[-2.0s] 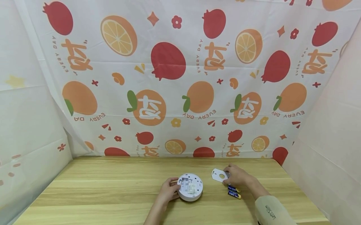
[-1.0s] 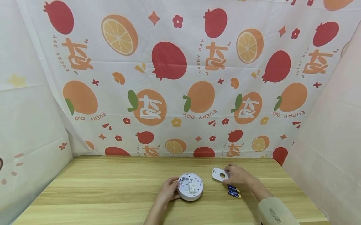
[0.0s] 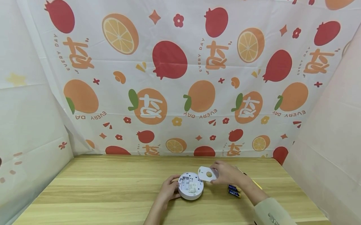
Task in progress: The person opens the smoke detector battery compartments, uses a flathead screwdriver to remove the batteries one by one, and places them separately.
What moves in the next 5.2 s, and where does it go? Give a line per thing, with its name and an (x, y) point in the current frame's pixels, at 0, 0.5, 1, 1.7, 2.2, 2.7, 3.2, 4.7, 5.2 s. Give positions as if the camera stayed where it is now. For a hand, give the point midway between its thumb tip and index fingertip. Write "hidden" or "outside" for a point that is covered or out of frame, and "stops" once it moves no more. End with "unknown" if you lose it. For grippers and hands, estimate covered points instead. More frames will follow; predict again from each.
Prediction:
white mounting plate with a hole: (207, 174) (197, 178) (191, 183) stops
right hand: (201, 177) (191, 181) (185, 185) (183, 186) (188, 174) (190, 184) (190, 183) (182, 184) (192, 182)

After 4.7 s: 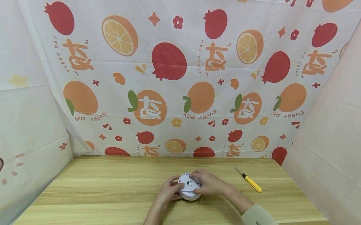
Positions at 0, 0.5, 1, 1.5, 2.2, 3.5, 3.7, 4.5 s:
left hand: (173, 182) (173, 183) (173, 183) (172, 183) (172, 183) (171, 180) (169, 177) (169, 175)
right hand: (182, 185) (191, 183) (189, 186) (189, 186) (189, 186) (189, 181) (188, 178) (189, 174)

